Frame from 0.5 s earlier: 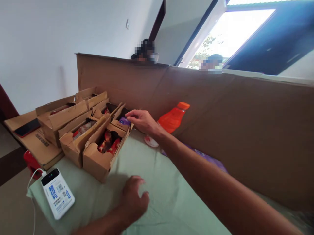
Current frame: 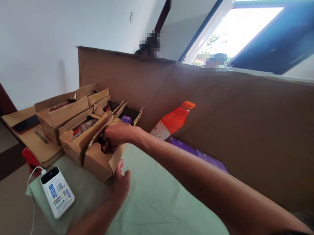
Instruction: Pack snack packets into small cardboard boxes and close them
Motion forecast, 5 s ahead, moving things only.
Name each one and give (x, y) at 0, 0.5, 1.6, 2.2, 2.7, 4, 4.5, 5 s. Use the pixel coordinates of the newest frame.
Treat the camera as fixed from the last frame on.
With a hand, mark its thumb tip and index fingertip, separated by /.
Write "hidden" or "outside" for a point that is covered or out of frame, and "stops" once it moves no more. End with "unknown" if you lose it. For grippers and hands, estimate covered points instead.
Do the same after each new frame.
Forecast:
red and cream snack packet: (106, 145) hidden (211, 156) stops
red snack packet with barcode: (117, 147) (117, 147) (117, 147) (107, 151) hidden (183, 181) stops
small open cardboard box: (103, 155) (104, 145) (109, 140) (109, 141) (106, 139) (110, 140) stops
left hand: (124, 171)/(123, 159) (115, 164)/(113, 152) (115, 159)/(116, 159) (115, 161)/(114, 164) (118, 162)/(115, 162) (114, 160)/(115, 153) (112, 161)/(116, 153) (114, 158)/(117, 151)
right hand: (112, 142)/(105, 143) (110, 142)/(105, 142) (212, 124)/(219, 135) (100, 150)/(100, 147) (98, 145)/(98, 140) (132, 115)/(130, 114) (123, 121)/(125, 119) (129, 119)/(124, 117)

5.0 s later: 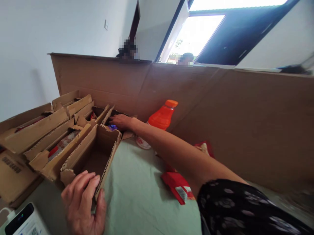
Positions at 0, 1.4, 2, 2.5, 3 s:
small purple packet: (113, 127) (239, 191) stops
cream and red Squirrels snack pouch: (62, 144) (62, 144) (62, 144) (53, 156) (67, 155)
small open cardboard box: (92, 160) (94, 170) stops
left hand: (97, 187)/(99, 177) (42, 144)/(52, 136) (55, 154)/(59, 159) (46, 176)/(48, 175) (73, 146)/(71, 140)

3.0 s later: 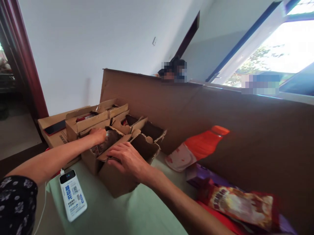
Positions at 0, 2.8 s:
cream and red Squirrels snack pouch: (104, 144) (255, 225)
right hand: (108, 161)/(104, 159) (241, 228)/(226, 216)

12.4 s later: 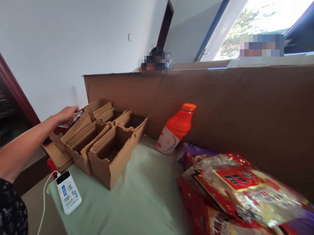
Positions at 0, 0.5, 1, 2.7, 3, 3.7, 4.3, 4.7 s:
white and maroon date pouch: (71, 121) (62, 90) (163, 156) outside outside outside outside outside
left hand: (79, 115)/(78, 114) (60, 68)/(61, 65) (239, 123)/(220, 114) (78, 169)/(77, 164) (87, 165)/(85, 160) outside outside (123, 214)/(116, 193)

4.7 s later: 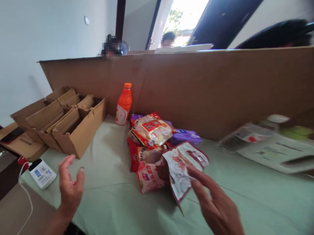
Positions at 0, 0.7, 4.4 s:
white and maroon date pouch: (184, 166) (165, 166) (236, 179)
small open cardboard box: (76, 133) (90, 153) outside
left hand: (83, 168)/(77, 157) (68, 173)/(68, 177) (140, 130)/(138, 123)

